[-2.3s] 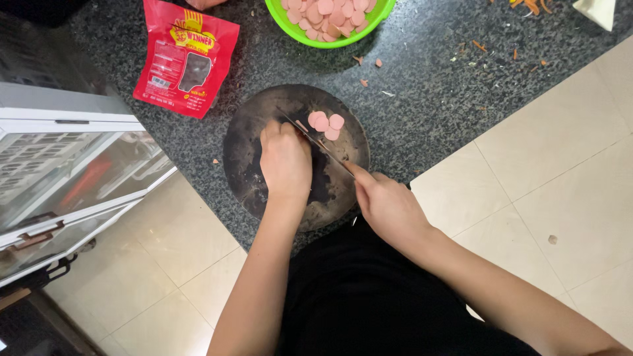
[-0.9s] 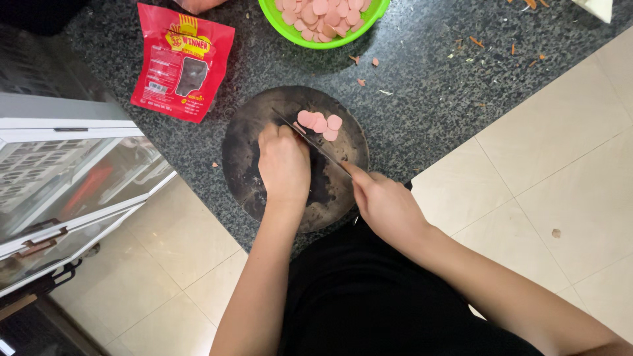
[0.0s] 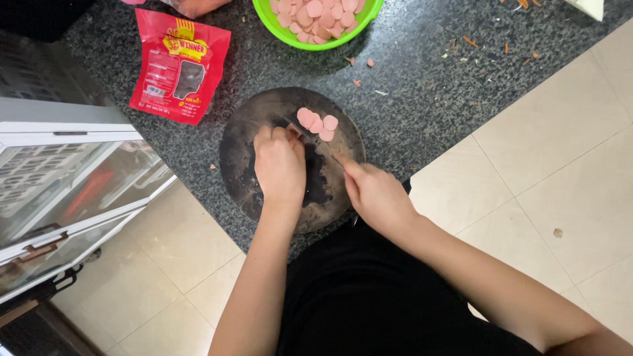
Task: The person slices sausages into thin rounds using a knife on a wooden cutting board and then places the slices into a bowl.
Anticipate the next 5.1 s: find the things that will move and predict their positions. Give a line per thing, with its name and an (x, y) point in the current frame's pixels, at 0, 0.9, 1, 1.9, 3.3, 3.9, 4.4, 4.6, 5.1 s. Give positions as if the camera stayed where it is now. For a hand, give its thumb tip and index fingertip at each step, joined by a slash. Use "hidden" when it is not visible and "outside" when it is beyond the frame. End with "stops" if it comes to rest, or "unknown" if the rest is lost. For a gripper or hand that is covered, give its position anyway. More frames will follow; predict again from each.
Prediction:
kitchen knife: (313, 140) (291, 128) (293, 129) (315, 150) (311, 148) (296, 134) (319, 155) (316, 152) (291, 132)
right hand: (346, 177)/(337, 154) (320, 157)/(311, 135) (322, 156)/(312, 136) (350, 182)/(339, 162) (349, 182)/(338, 158) (327, 163)/(316, 143) (357, 192)/(347, 166) (353, 188)/(343, 164) (324, 162)/(314, 142)

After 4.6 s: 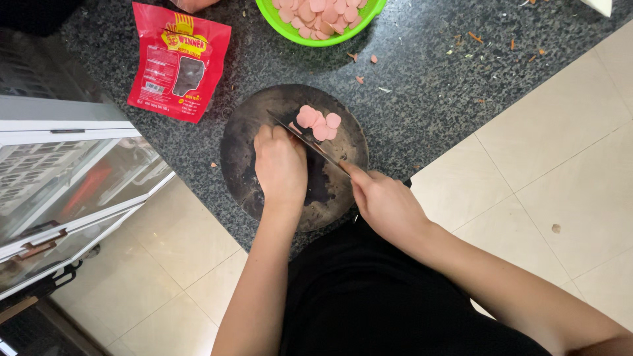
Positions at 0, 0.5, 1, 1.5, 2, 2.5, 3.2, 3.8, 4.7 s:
kitchen knife: (315, 147) (290, 127) (313, 148) (305, 141) (301, 136) (314, 148) (301, 133) (312, 147) (306, 146)
right hand: (353, 184)/(343, 160) (323, 157)/(314, 137) (351, 184)/(342, 162) (339, 174)/(330, 154) (333, 165)/(323, 145) (352, 182)/(341, 160) (332, 163)/(323, 141) (348, 179)/(339, 158) (346, 180)/(336, 157)

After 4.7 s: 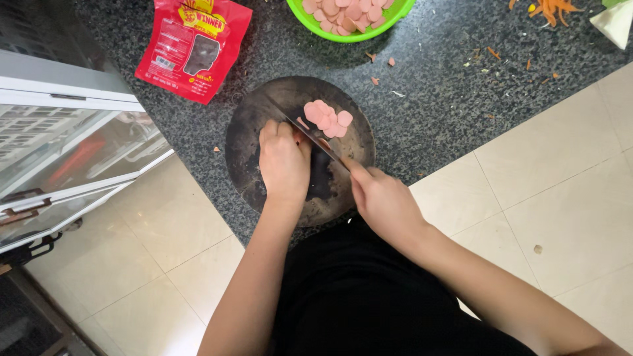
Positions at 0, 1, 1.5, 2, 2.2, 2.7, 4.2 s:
kitchen knife: (318, 142) (300, 125) (319, 146) (310, 138) (299, 128) (314, 142) (320, 149)
right hand: (354, 181)/(346, 157) (327, 155)/(320, 132) (357, 185)/(348, 161) (342, 171)/(334, 148) (325, 156)/(317, 135) (348, 179)/(339, 156) (354, 186)/(346, 164)

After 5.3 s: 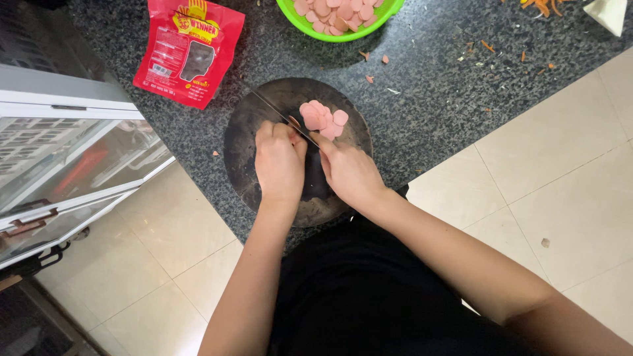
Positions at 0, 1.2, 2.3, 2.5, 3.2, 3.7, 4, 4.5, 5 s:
kitchen knife: (291, 124) (313, 139) (319, 151) (321, 151) (306, 137) (305, 137) (320, 152) (309, 142) (299, 130)
right hand: (321, 153)/(313, 132) (348, 174)/(340, 152) (356, 187)/(350, 165) (356, 186)/(350, 165) (337, 168)/(329, 145) (337, 168)/(330, 146) (358, 189)/(350, 166) (341, 174)/(333, 152) (331, 162)/(323, 142)

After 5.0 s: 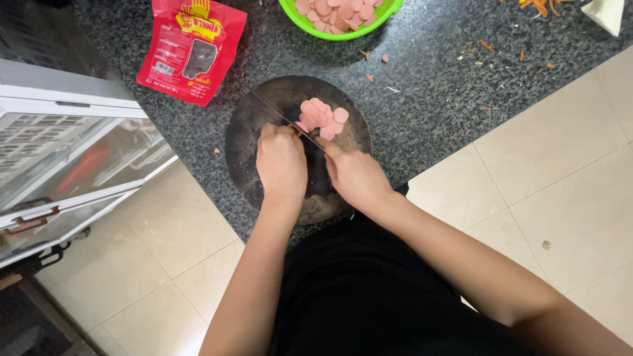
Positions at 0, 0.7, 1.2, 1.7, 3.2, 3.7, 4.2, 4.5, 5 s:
kitchen knife: (297, 128) (317, 149) (295, 130) (315, 151) (308, 154) (296, 143) (307, 149) (309, 158) (300, 147)
left hand: (291, 134)/(295, 129) (292, 135)/(290, 142) (292, 134)/(293, 135) (290, 140)/(289, 142) (287, 147)/(286, 144) stops
right hand: (329, 159)/(321, 140) (355, 185)/(347, 163) (325, 157)/(315, 137) (352, 186)/(343, 164) (347, 190)/(340, 173) (322, 169)/(315, 148) (336, 178)/(329, 158) (345, 193)/(337, 171) (326, 174)/(319, 152)

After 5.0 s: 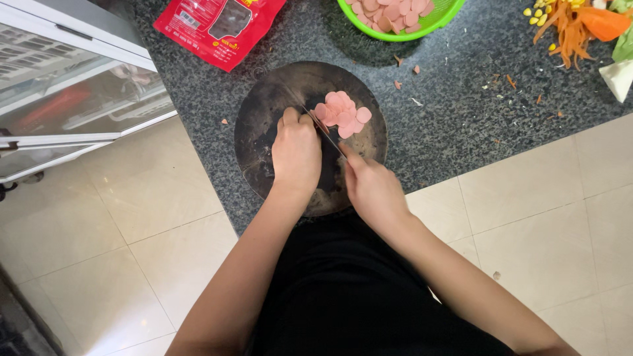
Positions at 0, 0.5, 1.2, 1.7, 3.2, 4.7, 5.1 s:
kitchen knife: (325, 133) (323, 123) (334, 145) (312, 119) (315, 121) (316, 123) (332, 149)
right hand: (348, 165)/(344, 143) (347, 162)/(343, 144) (364, 183)/(358, 163) (335, 151)/(330, 130) (335, 153)/(331, 133) (339, 157)/(335, 138) (363, 186)/(357, 166)

